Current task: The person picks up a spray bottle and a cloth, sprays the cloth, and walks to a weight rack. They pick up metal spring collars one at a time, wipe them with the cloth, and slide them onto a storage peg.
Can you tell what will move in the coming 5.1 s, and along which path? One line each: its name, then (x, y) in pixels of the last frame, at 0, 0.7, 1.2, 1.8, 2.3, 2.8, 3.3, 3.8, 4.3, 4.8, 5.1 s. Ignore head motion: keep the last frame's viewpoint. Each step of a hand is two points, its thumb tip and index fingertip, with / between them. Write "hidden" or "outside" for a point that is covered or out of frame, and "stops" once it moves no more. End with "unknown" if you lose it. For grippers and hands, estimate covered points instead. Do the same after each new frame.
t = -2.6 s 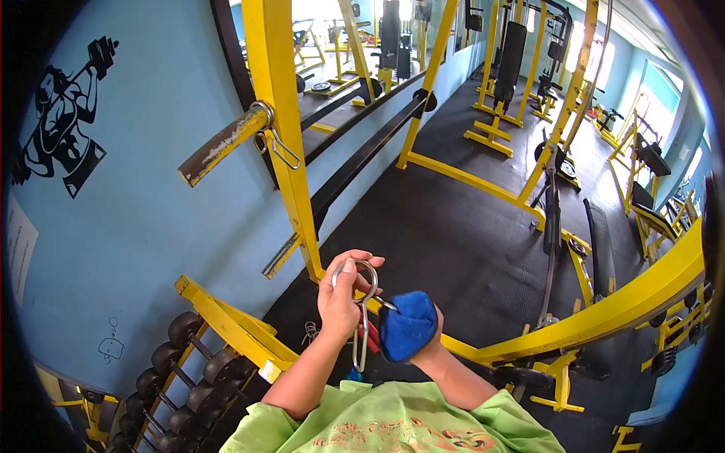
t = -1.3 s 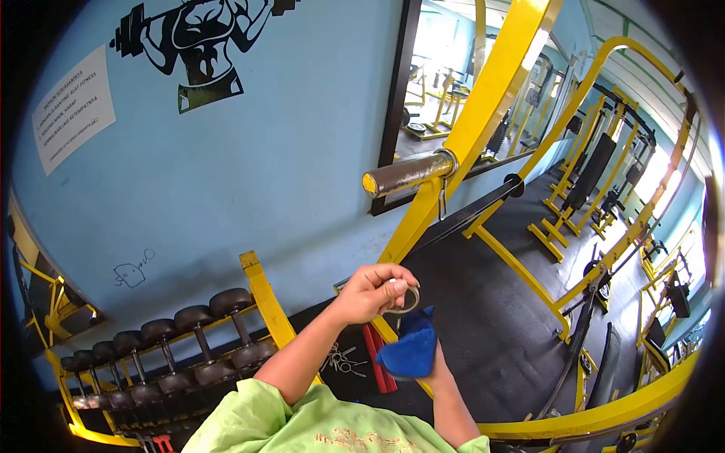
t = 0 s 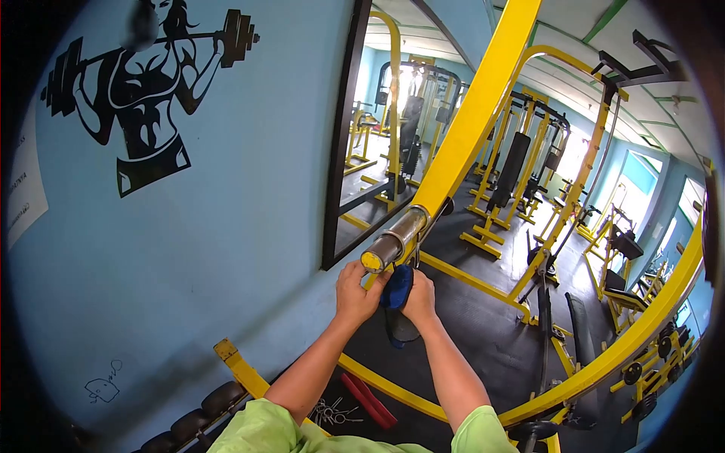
blue and grey cloth: (398, 301) (420, 276) (447, 359) (452, 387) (468, 371) (464, 355) (397, 452) outside (419, 440) (472, 386) (485, 373)
metal spring collar: (399, 243) (415, 224) (413, 234) stops
metal spring collar: hidden hidden hidden hidden hidden hidden (362, 412) (357, 414) (411, 409) (489, 352) (504, 347)
left hand: (388, 275)/(376, 264) (416, 242)/(403, 233) (408, 290)/(379, 269) (429, 269)/(397, 243) (423, 257)/(396, 233) (419, 330)/(396, 306) (364, 439)/(353, 434) (359, 422)/(354, 418) (395, 412)/(397, 419) (461, 341)/(468, 357) (476, 333)/(482, 352)
right hand: (394, 283)/(399, 277) (424, 270)/(432, 261) (451, 356)/(449, 348) (455, 384)/(449, 372) (455, 369)/(460, 370) (455, 351)/(457, 353) (402, 452)/(395, 452) outside (417, 444)/(420, 439) (470, 399)/(475, 383) (481, 395)/(485, 382)

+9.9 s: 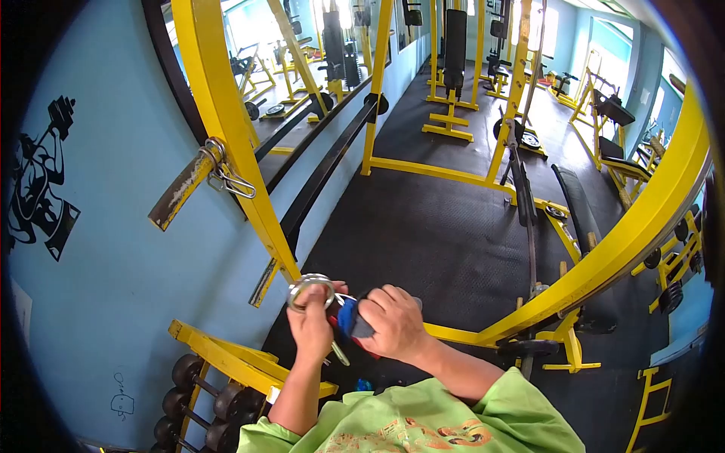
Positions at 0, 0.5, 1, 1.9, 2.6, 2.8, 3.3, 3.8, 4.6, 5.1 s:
blue and grey cloth: (350, 318) (396, 341) (369, 335) (400, 351) (419, 328) (415, 329) (363, 323) (361, 332) (208, 317) (183, 305)
metal spring collar: (317, 300) (316, 309) (329, 321) (304, 293) (311, 296) (332, 291) (342, 293) (322, 304) (156, 262) (157, 251)
left hand: (314, 287)/(332, 288) (312, 293)/(331, 297) (332, 306)/(339, 287) (289, 276)/(294, 276) (304, 282)/(308, 275) (324, 280)/(326, 275) (352, 295)/(354, 300) (335, 310)/(335, 300) (131, 246)/(153, 248) (146, 248)/(151, 234)
right hand: (364, 329)/(366, 313) (391, 348)/(390, 319) (355, 355)/(349, 308) (404, 339)/(392, 327) (426, 328)/(426, 316) (423, 328)/(420, 315) (365, 333)/(359, 311) (366, 334)/(355, 326) (177, 298)/(188, 283) (176, 282)/(182, 278)

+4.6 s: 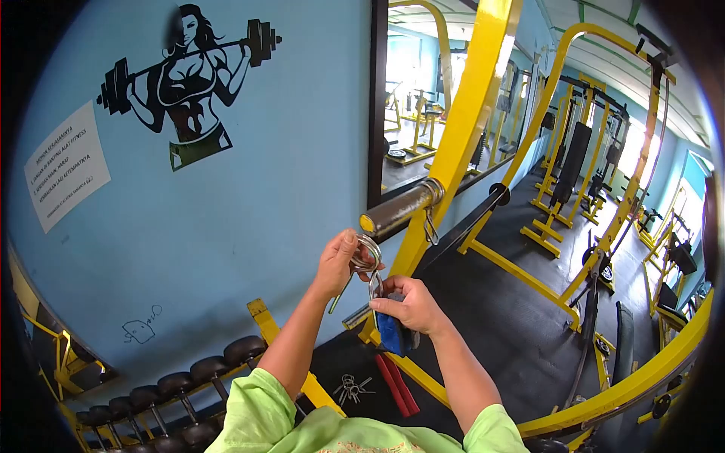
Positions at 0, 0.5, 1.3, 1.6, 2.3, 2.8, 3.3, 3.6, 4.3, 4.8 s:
blue and grey cloth: (393, 333) (356, 309) (380, 300) (388, 294) (427, 271) (421, 276) (428, 305) (444, 330) (408, 430) (403, 437)
metal spring collar: (365, 262) (366, 252) (364, 232) (370, 230) (419, 206) stops
left hand: (349, 233)/(363, 246) (363, 244)/(366, 232) (368, 217)/(375, 209) (372, 221)/(377, 206) (402, 254)/(388, 222) (426, 247)/(417, 214) (422, 263)/(416, 230) (434, 336)/(438, 325) (422, 441)/(421, 438) (369, 401)/(361, 397)
right hand: (373, 304)/(377, 294) (359, 286)/(369, 286) (370, 280)/(384, 260) (376, 271)/(385, 254) (415, 241)/(424, 228) (424, 243)/(434, 232) (435, 272)/(442, 275) (474, 319)/(465, 314) (397, 444)/(393, 441) (411, 440)/(400, 436)

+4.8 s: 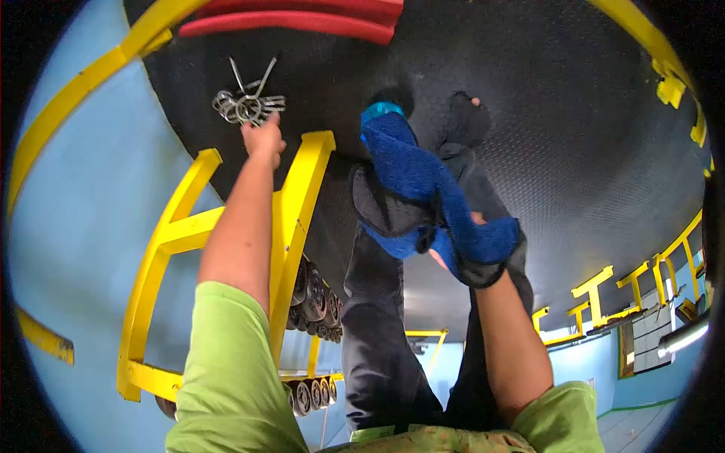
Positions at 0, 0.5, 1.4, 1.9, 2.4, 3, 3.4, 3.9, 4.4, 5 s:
blue and grey cloth: (428, 204) (396, 199) hidden hidden hidden hidden hidden hidden hidden hidden
left hand: (278, 111)/(262, 119) (253, 110)/(254, 115) unknown
right hand: (460, 219)/(420, 195) (405, 234)/(394, 201) unknown

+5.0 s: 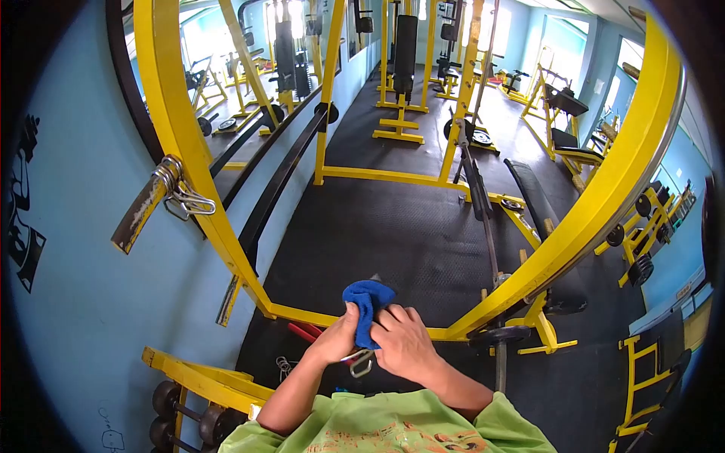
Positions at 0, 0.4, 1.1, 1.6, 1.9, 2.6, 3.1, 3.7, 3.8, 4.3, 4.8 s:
blue and grey cloth: (368, 308) (382, 308) (374, 330) (368, 315) (382, 344) (353, 349) (365, 311) (377, 334) (348, 340) (266, 370) (286, 400)
metal spring collar: (360, 358) (356, 347) (352, 301) (348, 301) (345, 309) (320, 302) (326, 298) (264, 315) (272, 319) (233, 340) (146, 305)
left hand: (357, 305)/(374, 308) (352, 353)/(348, 339) (352, 328)/(344, 334) (362, 330)/(344, 314) (348, 332)/(354, 325) (328, 314)/(332, 309) (345, 305)/(327, 305) (270, 302)/(277, 317) (287, 312)/(291, 319) (254, 345)/(249, 329) (160, 322)/(156, 311)
right hand: (378, 347)/(375, 332) (383, 331)/(380, 324) (370, 335)/(374, 328) (363, 320)/(363, 315) (387, 344)/(367, 325) (346, 345)/(339, 343) (352, 334)/(353, 317) (370, 337)/(370, 327) (336, 357)/(338, 337) (255, 379)/(254, 363) (256, 382)/(266, 347)

